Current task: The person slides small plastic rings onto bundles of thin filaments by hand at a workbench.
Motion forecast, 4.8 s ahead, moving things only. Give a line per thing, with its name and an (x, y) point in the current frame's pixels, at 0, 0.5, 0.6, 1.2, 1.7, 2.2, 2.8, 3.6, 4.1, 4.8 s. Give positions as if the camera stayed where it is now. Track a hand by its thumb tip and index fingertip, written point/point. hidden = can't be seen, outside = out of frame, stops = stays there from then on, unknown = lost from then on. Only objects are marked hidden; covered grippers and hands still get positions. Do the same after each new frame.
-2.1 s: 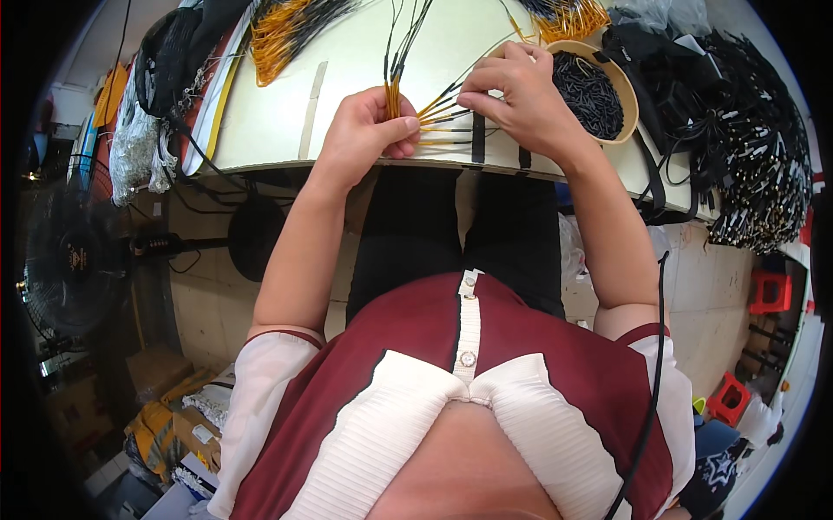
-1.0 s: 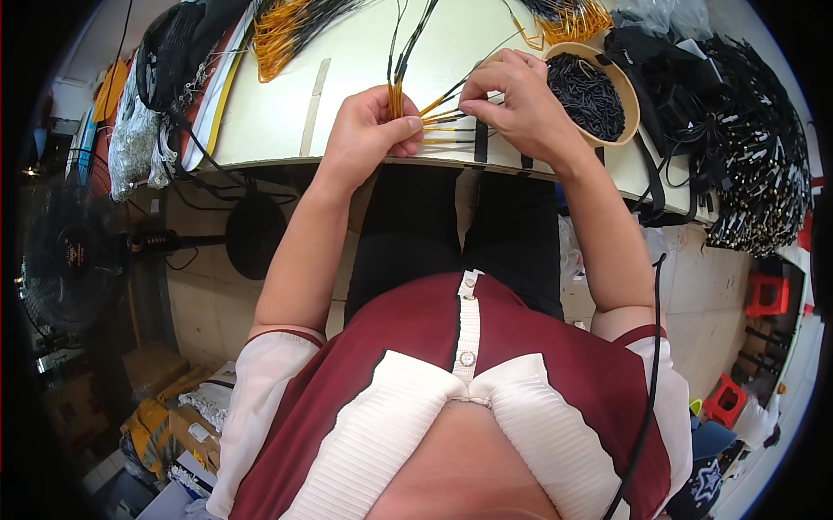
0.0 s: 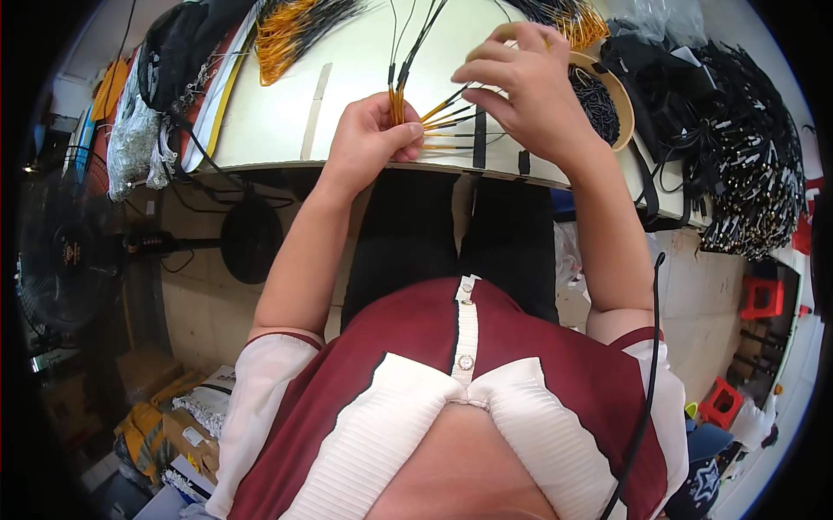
right hand: (474, 87)/(472, 75) (463, 100)/(467, 98) (465, 100)/(469, 98) (466, 104)/(466, 106) (460, 110)/(464, 105) (483, 87)/(483, 80) (477, 107)/(477, 100) (473, 113)/(475, 105) (466, 112)/(474, 107) (469, 118)/(478, 115)

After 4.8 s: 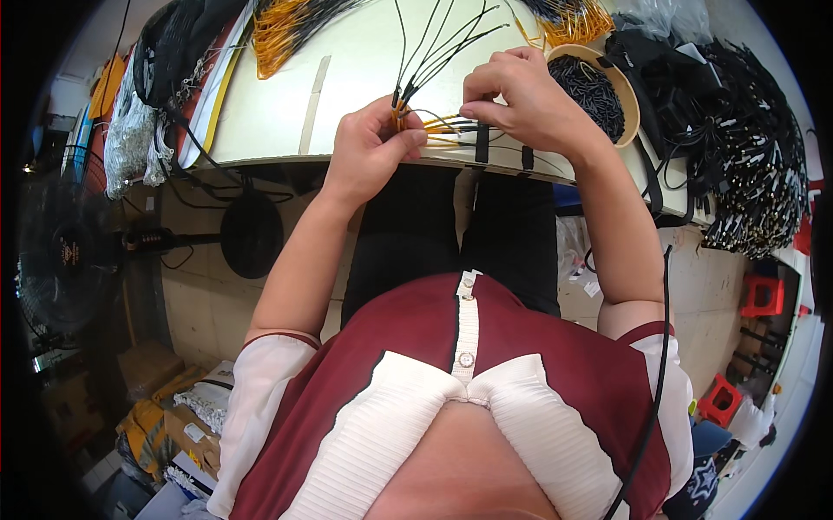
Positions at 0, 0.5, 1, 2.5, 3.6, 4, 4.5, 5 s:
bundle of orange and black filaments: (407, 120) (407, 122) (406, 122) (408, 123) (396, 98) stops
left hand: (420, 132)/(417, 130) (420, 133)/(417, 129) (421, 134)/(418, 130) (420, 137)/(420, 132) (401, 99)/(398, 97) unknown
right hand: (471, 112)/(480, 108) (471, 112)/(475, 108) (470, 115)/(479, 112) (463, 117)/(469, 111) (438, 88)/(442, 92) (423, 86)/(429, 86) (421, 93)/(418, 72) (421, 73)/(426, 68)

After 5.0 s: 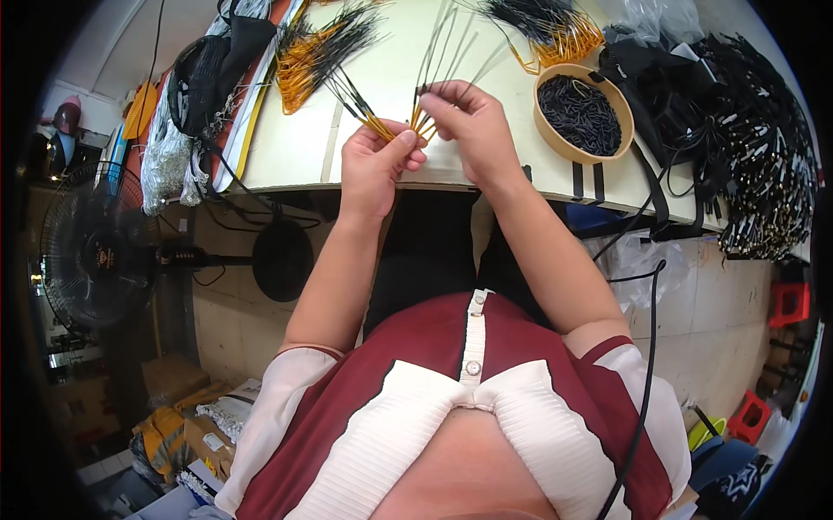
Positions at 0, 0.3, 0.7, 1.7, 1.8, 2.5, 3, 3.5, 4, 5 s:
bundle of orange and black filaments: (405, 127) (404, 127) (403, 129) (388, 108) (386, 113) (384, 127) (385, 129) (386, 133) (382, 125) (388, 126)
left hand: (409, 132)/(406, 129) (409, 132)/(407, 129) (406, 132)/(404, 129) (391, 103)/(406, 107) (397, 112)/(410, 121) (399, 128)/(411, 140) (401, 130)/(412, 144) (402, 135)/(414, 149) (397, 114)/(411, 121) (402, 125)/(410, 135)
right hand: (421, 106)/(427, 101) (411, 126)/(421, 118) (447, 87)/(447, 84) (433, 136)/(422, 114) (453, 97)/(445, 86) (424, 116)/(427, 113) (425, 121)/(429, 115) (424, 126)/(427, 122) (432, 137)/(433, 132) (454, 112)/(459, 110)

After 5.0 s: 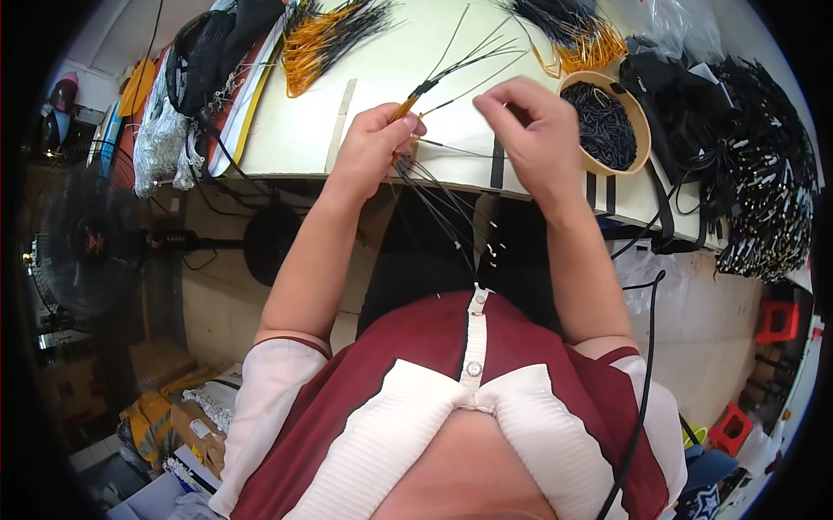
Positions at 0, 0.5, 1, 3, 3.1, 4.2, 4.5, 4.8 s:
right hand: (476, 109)/(480, 108) (456, 116)/(456, 116) (454, 121)/(454, 114) (455, 91)/(456, 94) (455, 92)/(458, 95) (470, 110)/(470, 107) (465, 118)/(469, 114) (461, 119)/(465, 113)

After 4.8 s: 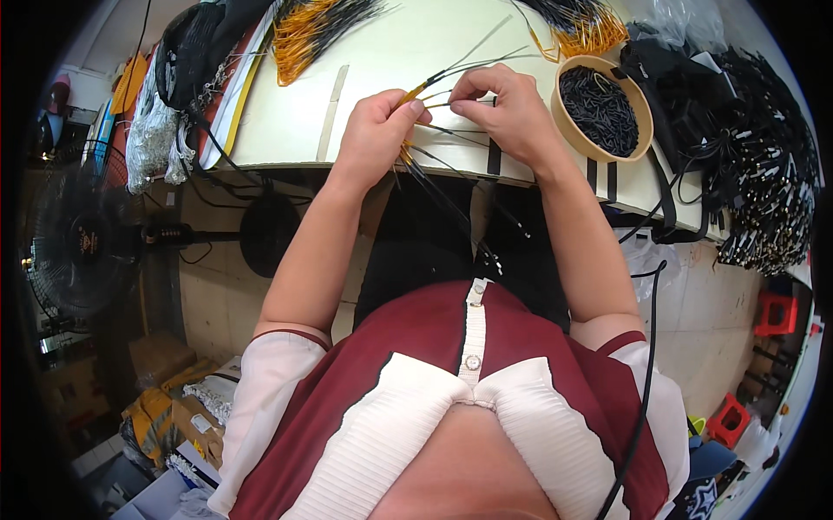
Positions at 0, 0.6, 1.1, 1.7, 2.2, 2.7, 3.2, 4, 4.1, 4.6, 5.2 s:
right hand: (455, 104)/(460, 99) (456, 105)/(459, 100) (453, 110)/(458, 107) (473, 114)/(478, 107) (474, 96)/(474, 90) (457, 100)/(457, 94) (447, 105)/(450, 100) (445, 109)/(448, 108) (443, 109)/(446, 108) (453, 124)/(456, 118) (461, 100)/(461, 92)

